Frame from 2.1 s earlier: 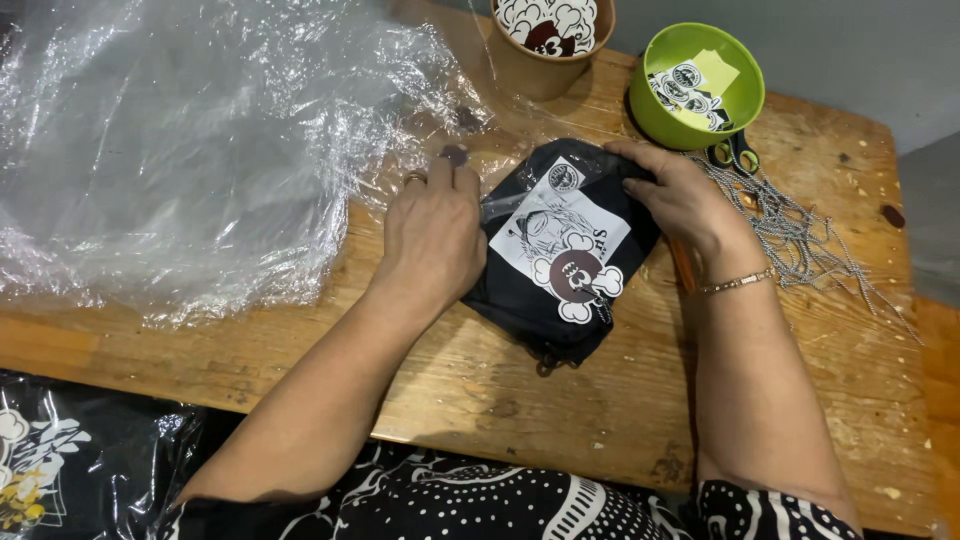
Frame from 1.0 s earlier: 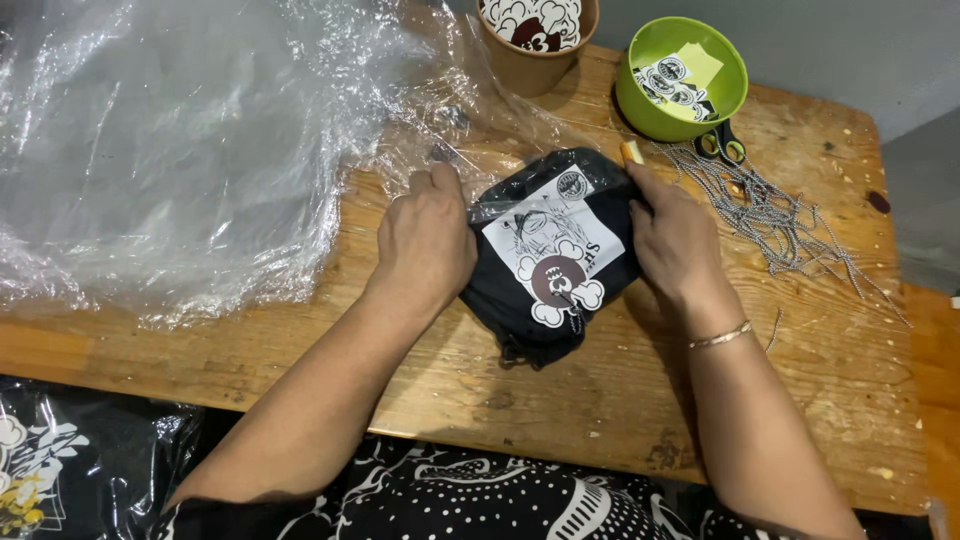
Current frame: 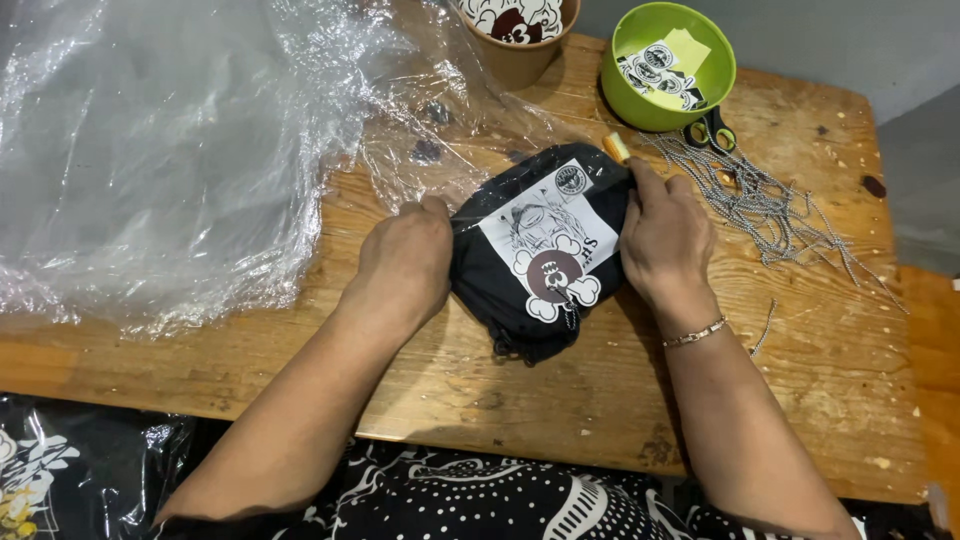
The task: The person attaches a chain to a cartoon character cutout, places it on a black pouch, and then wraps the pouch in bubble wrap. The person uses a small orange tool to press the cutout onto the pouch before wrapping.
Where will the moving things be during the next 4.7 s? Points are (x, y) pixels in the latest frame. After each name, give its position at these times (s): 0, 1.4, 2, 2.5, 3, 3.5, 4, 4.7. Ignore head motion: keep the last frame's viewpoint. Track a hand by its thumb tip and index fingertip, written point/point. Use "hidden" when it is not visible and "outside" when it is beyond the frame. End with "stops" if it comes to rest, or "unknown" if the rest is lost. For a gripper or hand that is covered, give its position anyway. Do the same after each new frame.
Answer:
black pouch with white label and cartoon tag: (543, 246) (533, 224) (533, 217) (533, 216) (528, 217) (528, 216) (534, 207) (534, 208)
left hand: (428, 267)/(428, 230) (423, 241)/(414, 231) (413, 216)/(413, 211) (427, 214)/(421, 192) (425, 187)/(410, 201) (418, 220)/(399, 202) (424, 220)/(411, 209) (404, 198)/(393, 205)
right hand: (632, 194)/(629, 166) (640, 188)/(633, 158) (641, 190)/(633, 160) (636, 190)/(630, 160) (632, 189)/(629, 159) (638, 187)/(636, 156) (642, 187)/(642, 156) (644, 184)/(645, 155)

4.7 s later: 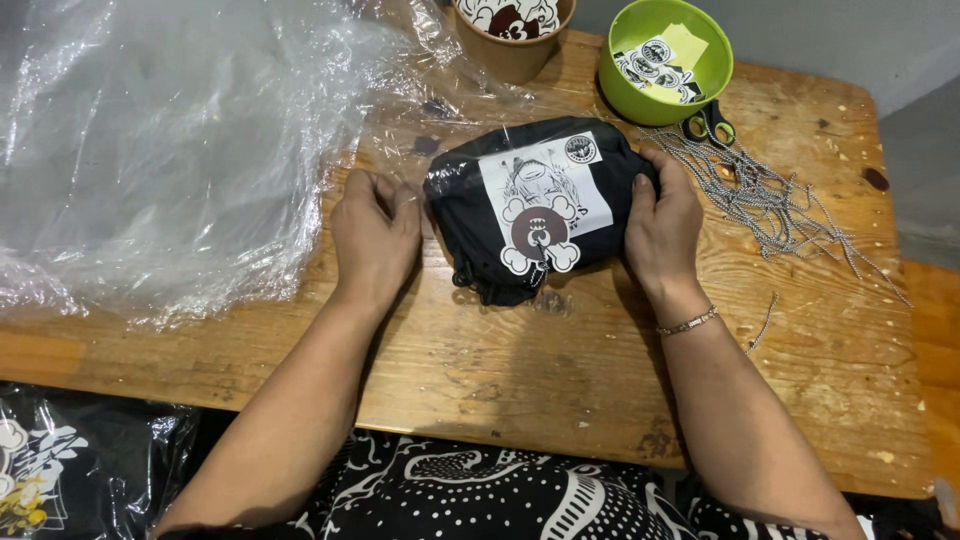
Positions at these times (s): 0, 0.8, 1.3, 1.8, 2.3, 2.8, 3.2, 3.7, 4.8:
black pouch with white label and cartoon tag: (533, 202) (537, 196) (528, 194) (510, 200) (503, 208) (507, 215) (507, 216) (492, 202) (499, 207)
left hand: (403, 193)/(392, 201) (417, 193)/(408, 202) (433, 216)/(417, 205) (419, 214)/(396, 195) (413, 220)/(390, 201) (411, 218)/(391, 198) (407, 217)/(389, 198) (390, 200)/(370, 169) (414, 194)/(410, 183)
right hand: (641, 177)/(642, 148) (648, 175)/(648, 145) (632, 173)/(645, 150) (620, 183)/(626, 168) (583, 169)/(595, 102) (584, 164)/(587, 97) (578, 127)/(572, 114) (602, 159)/(599, 155) (549, 181)/(563, 129)

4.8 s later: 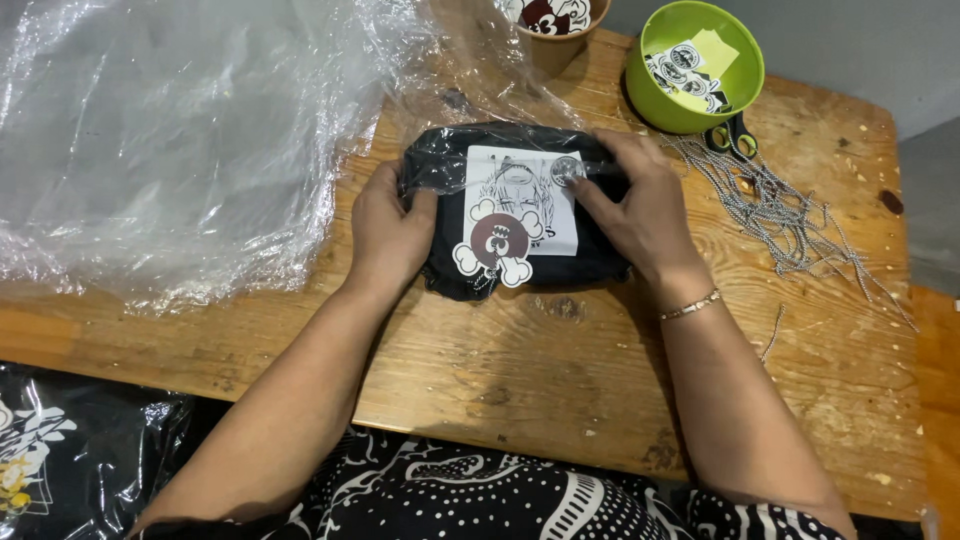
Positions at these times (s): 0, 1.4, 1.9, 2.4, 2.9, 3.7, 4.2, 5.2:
left hand: (431, 188)/(426, 176) (435, 185)/(423, 179) (436, 178)/(424, 177) (458, 177)/(420, 181) (456, 179)/(421, 179) (456, 183)/(423, 178) (425, 179)/(419, 177) (423, 170)/(419, 157)
right hand: (571, 184)/(590, 132) (577, 170)/(606, 147) (607, 210)/(625, 201) (603, 200)/(580, 178) (576, 196)/(577, 165) (563, 192)/(589, 173) (635, 182)/(635, 144) (633, 166)/(635, 154)

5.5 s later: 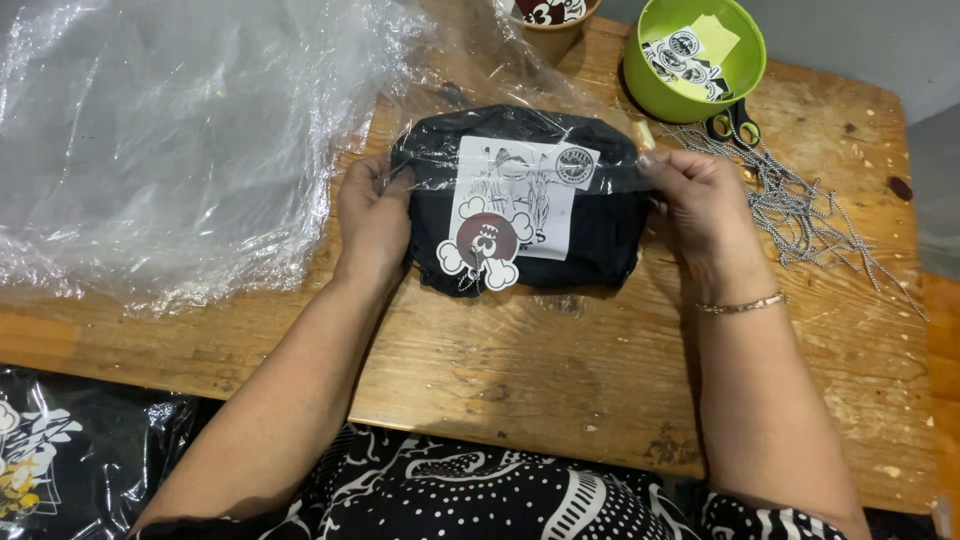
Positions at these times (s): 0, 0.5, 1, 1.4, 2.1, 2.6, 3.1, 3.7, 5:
black pouch with white label and cartoon tag: (519, 197) (522, 215) (520, 215) (516, 216) (518, 213) (513, 213) (514, 219) (522, 209) (505, 190)
clear plastic bag: (487, 87) (493, 104) (493, 101) (492, 104) (491, 103) (485, 116) (484, 128) (484, 129) (477, 114)
left hand: (413, 167)/(403, 156) (412, 176)/(391, 157) (416, 187)/(392, 167) (430, 221)/(416, 180) (437, 314)/(408, 170) (429, 292)/(410, 224) (427, 297)/(408, 248) (444, 293)/(431, 285) (451, 277)/(429, 226)
right hand: (632, 166)/(631, 167) (652, 218)/(659, 250) (654, 236)/(629, 192) (635, 249)/(620, 190) (609, 300)/(615, 177) (603, 282)/(615, 206) (617, 274)/(631, 212) (624, 237)/(643, 193) (618, 215)/(633, 181)

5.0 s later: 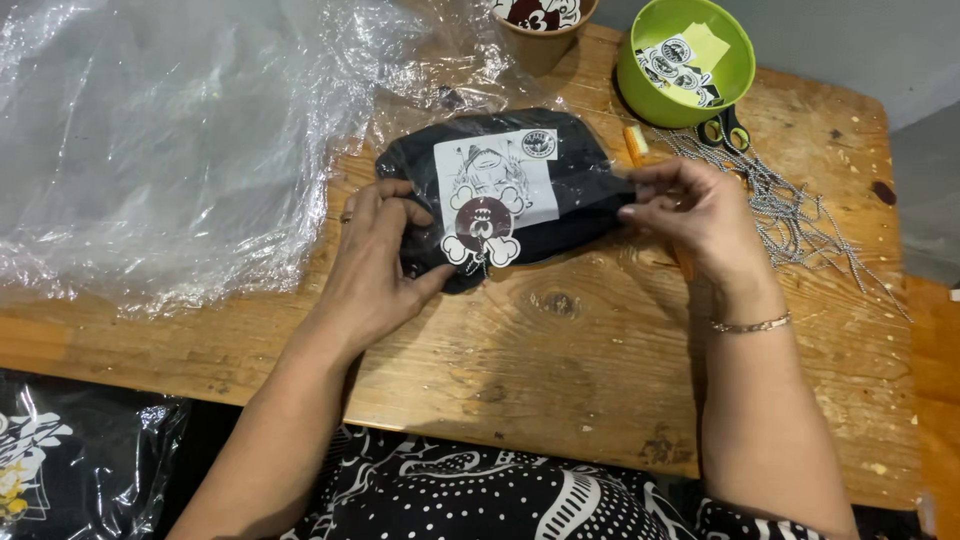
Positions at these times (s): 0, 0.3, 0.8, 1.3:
black pouch with white label and cartoon tag: (499, 192) (510, 194) (520, 185) (546, 180)
clear plastic bag: (473, 117) (484, 118) (488, 111) (496, 100)
left hand: (447, 278)/(424, 228) (452, 278)/(430, 241) (472, 265)/(443, 241) (535, 181)/(503, 191)
right hand: (611, 217)/(626, 184) (635, 190)/(648, 186) (622, 217)/(635, 179) (635, 185)/(649, 182)

